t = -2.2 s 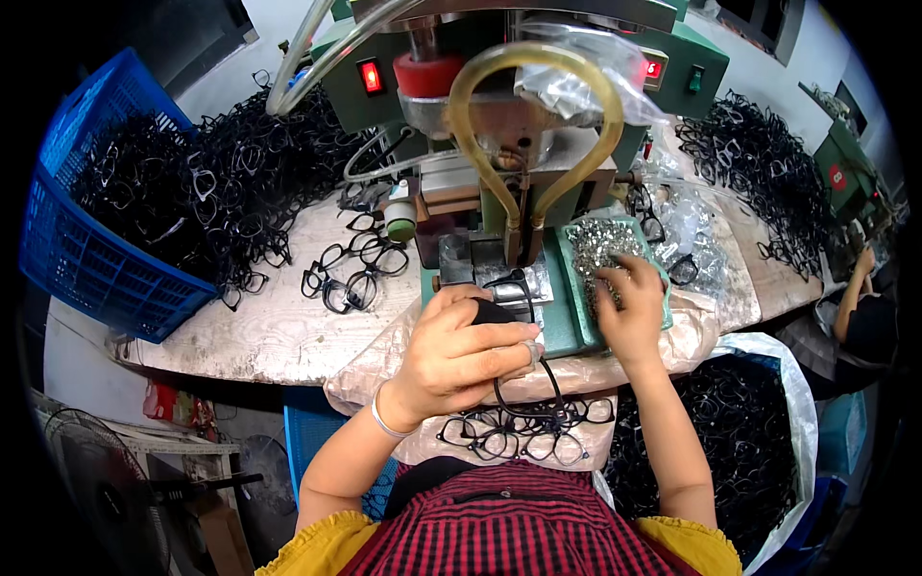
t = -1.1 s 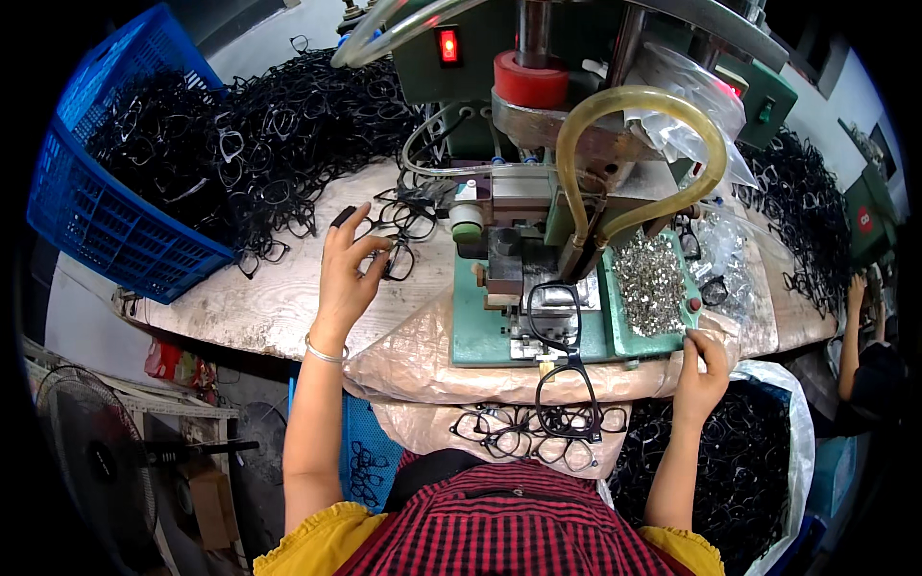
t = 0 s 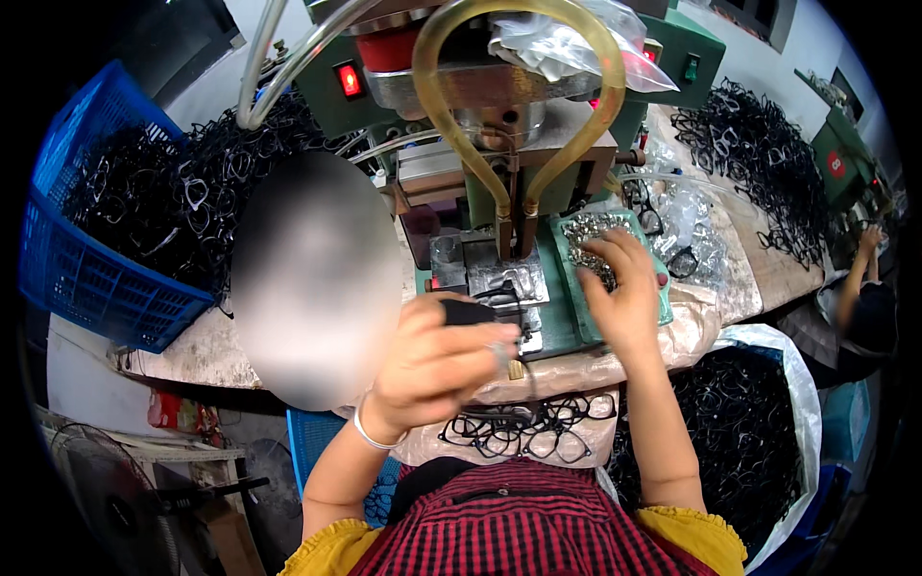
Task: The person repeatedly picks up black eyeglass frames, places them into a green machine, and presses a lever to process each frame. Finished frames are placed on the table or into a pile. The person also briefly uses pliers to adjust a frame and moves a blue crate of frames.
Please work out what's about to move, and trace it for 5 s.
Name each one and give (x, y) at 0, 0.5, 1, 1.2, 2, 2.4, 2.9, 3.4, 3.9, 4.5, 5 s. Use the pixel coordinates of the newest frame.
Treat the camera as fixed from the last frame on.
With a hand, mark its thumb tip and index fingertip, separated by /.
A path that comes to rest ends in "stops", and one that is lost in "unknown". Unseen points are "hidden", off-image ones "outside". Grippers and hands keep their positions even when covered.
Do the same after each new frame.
black eyeglass frame: hidden hidden hidden (351, 266) (314, 275) (506, 352) (515, 353) (513, 355) (513, 355) (513, 355) hidden
black eyeglass frame: hidden hidden hidden hidden hidden (305, 307) (305, 307) (316, 325) (264, 293) (314, 294) (325, 292)
left hand: (492, 367)/(493, 364) (487, 401)/(492, 376) (339, 234)/(327, 228) (360, 267)/(350, 262) (295, 290)/(297, 270) (499, 372)/(506, 361) (514, 378)/(523, 361) (310, 321)/(321, 305) (269, 297)/(270, 290) (294, 277)/(331, 261) (358, 270)/(393, 266)
right hand: (588, 272)/(590, 250) (587, 252)/(591, 243) (619, 232)/(621, 218) (651, 297)/(653, 286) (529, 268)/(551, 223) (576, 278)/(576, 249) (599, 262)/(599, 251) (631, 247)/(631, 242) (660, 303)/(660, 292) (553, 251)/(556, 239) (529, 307)/(561, 233)

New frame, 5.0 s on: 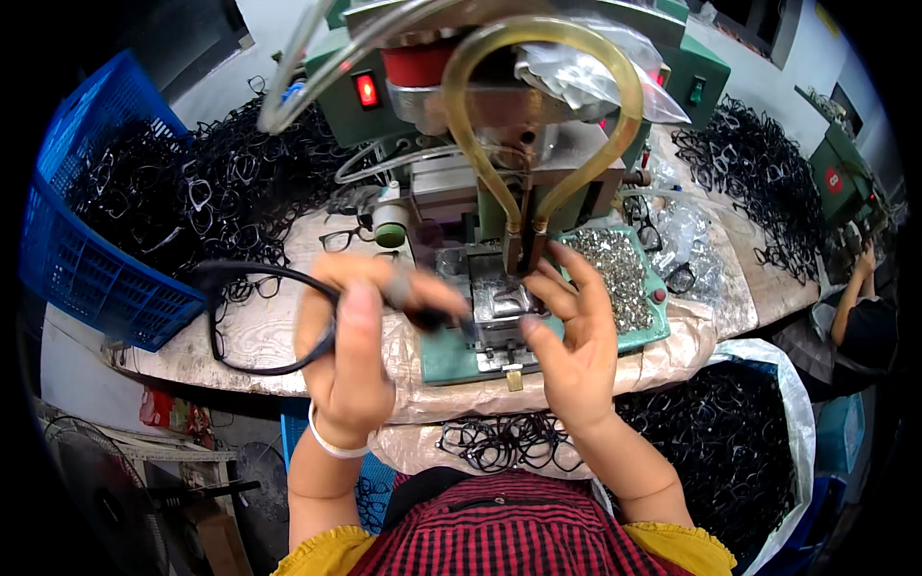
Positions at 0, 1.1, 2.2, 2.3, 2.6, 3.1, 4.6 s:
black eyeglass frame: (329, 310) (512, 367) (512, 367) (512, 367) hidden hidden hidden
black eyeglass frame: hidden (355, 307) (344, 298) (342, 299) (354, 282) (512, 364) (514, 365)
black eyeglass frame: (349, 238) (349, 238) (349, 238) (349, 238) (349, 238) (349, 238) (265, 296)
left hand: (361, 287)/(396, 283) (346, 304)/(340, 314) (337, 311)/(342, 298) (333, 310)/(337, 294) (386, 303)/(391, 291) (507, 383)/(518, 370) (270, 303)/(268, 302)
right hand: (526, 322)/(559, 249) (627, 256)/(627, 247) (535, 283)/(562, 244) (534, 281)/(561, 240) (529, 308)/(548, 246) (587, 295)/(590, 286) (534, 279)/(556, 241)

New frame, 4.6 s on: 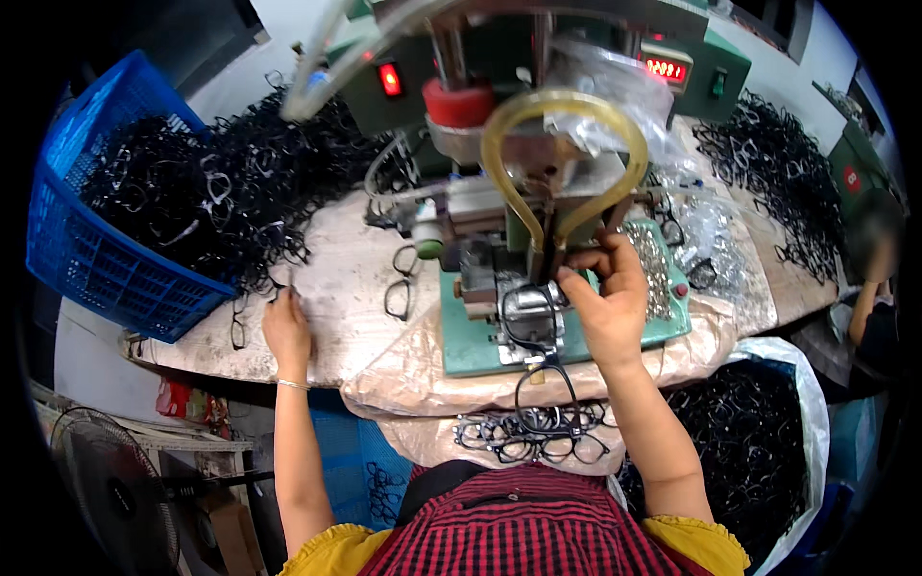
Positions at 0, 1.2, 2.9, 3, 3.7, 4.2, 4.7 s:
black eyeglass frame: (288, 288) (581, 344) hidden hidden hidden hidden hidden
black eyeglass frame: hidden hidden (423, 357) (467, 377) (539, 363) stops
black eyeglass frame: (239, 320) (239, 320) (239, 320) (239, 320) (239, 320) (247, 288) (359, 276)
left hand: (293, 295)/(291, 294) (395, 332)/(380, 313) (466, 339)/(461, 340) (498, 365)/(499, 358) (323, 350)/(315, 332) (257, 295)/(257, 292) (364, 288)/(366, 283)
right hand: (559, 273)/(580, 235) (659, 269)/(661, 263) (558, 303)/(570, 245) (578, 294)/(581, 253) (683, 277)/(680, 262) (652, 294)/(655, 285) (584, 277)/(592, 251)

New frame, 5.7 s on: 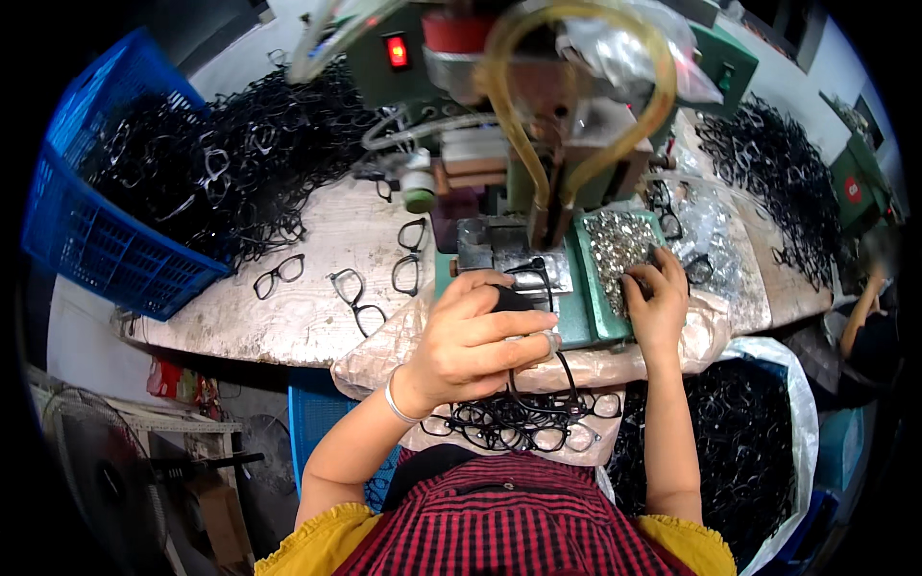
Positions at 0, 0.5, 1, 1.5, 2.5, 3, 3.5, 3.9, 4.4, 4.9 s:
black eyeglass frame: (279, 276) (279, 276) (268, 242) (325, 220) (577, 331) (563, 334) (546, 338) (530, 342) (530, 342) hidden
black eyeglass frame: (357, 302) (357, 302) (357, 302) (357, 302) (357, 302) (374, 287) (365, 286) (355, 249) (376, 193) (532, 339)
left hand: (532, 355)/(543, 340) (298, 283)/(278, 258) (280, 239)/(275, 238) (328, 224)/(325, 222) (596, 286)/(602, 314) (386, 279)/(379, 274) (365, 284)/(362, 286) (346, 257)/(354, 246) (376, 220)/(376, 200) (533, 357)/(538, 348)
right hand: (634, 278)/(638, 269) (683, 270)/(683, 259) (648, 272)/(650, 262) (571, 256)/(584, 228) (644, 263)/(648, 252) unknown

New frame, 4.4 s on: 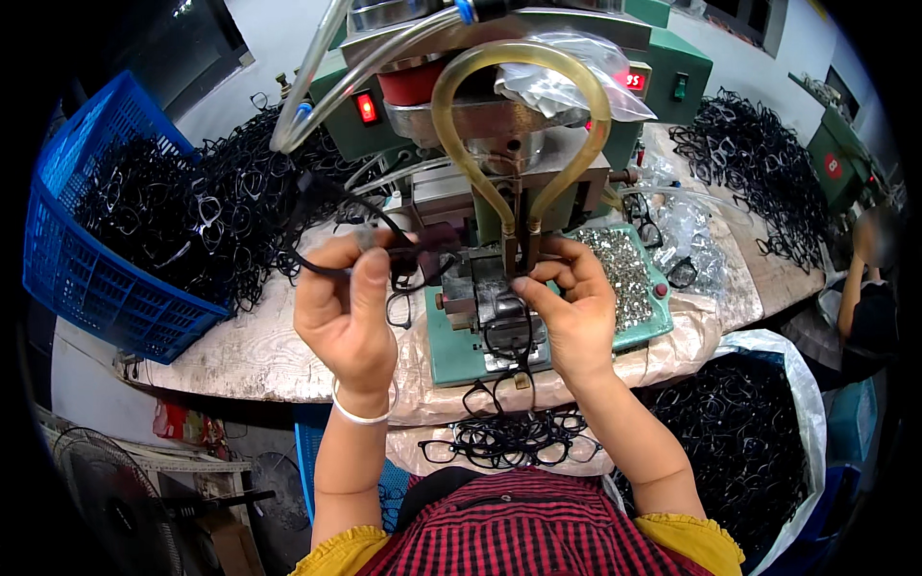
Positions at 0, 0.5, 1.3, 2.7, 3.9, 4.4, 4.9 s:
black eyeglass frame: (360, 238) (523, 359) (544, 358) hidden hidden hidden hidden
black eyeglass frame: (401, 291) (401, 291) (405, 285) (512, 368) (523, 362) (523, 362) hidden
black eyeglass frame: hidden hidden hidden (366, 315) (354, 313) (352, 307) (384, 387)
left hand: (361, 266)/(359, 248) (521, 377)/(523, 368) (407, 285)/(384, 262) (499, 390)/(506, 377) (349, 324)/(360, 304) (346, 293)/(346, 287) (380, 346)/(420, 368)
right hand: (524, 283)/(540, 245) (613, 293)/(617, 280) (630, 259)/(633, 252) (579, 293)/(580, 263) (622, 274)/(624, 264) (553, 282)/(561, 256) (532, 295)/(549, 246)

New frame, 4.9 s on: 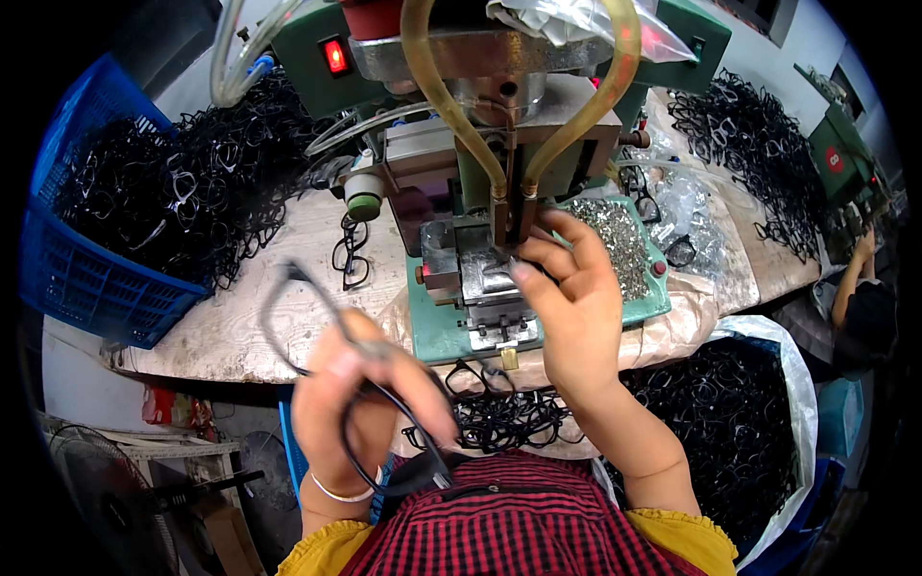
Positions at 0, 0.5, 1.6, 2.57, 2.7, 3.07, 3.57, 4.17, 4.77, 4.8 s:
black eyeglass frame: (353, 377) (507, 339) (532, 347) hidden hidden hidden hidden hidden hidden hidden
black eyeglass frame: (347, 248) (347, 248) (292, 258) (498, 347) (511, 346) (504, 345) (513, 344) (513, 344) hidden hidden
black eyeglass frame: (354, 256) (354, 256) (354, 256) (354, 256) (354, 256) (354, 256) (354, 256) (348, 235) (349, 272) (349, 272)
black eyeglass frame: hidden hidden hidden hidden hidden hidden hidden (342, 201) (284, 323) (260, 392)
left hand: (340, 335)/(387, 359) (519, 317)/(537, 332) (305, 259)/(302, 269) (479, 375)/(493, 358) (502, 369)/(514, 349) (491, 364)/(505, 352) (354, 268)/(344, 243) (343, 205)/(341, 214) (268, 358)/(275, 332) (297, 379)/(306, 352)
right hand: (519, 271)/(539, 216) (594, 265)/(598, 256) (668, 319)/(668, 308) (568, 273)/(568, 239) (608, 266)/(612, 252) (573, 238)/(576, 228) (605, 226)/(607, 217) (593, 268)/(595, 256) (517, 264)/(538, 216) (519, 272)/(536, 219)

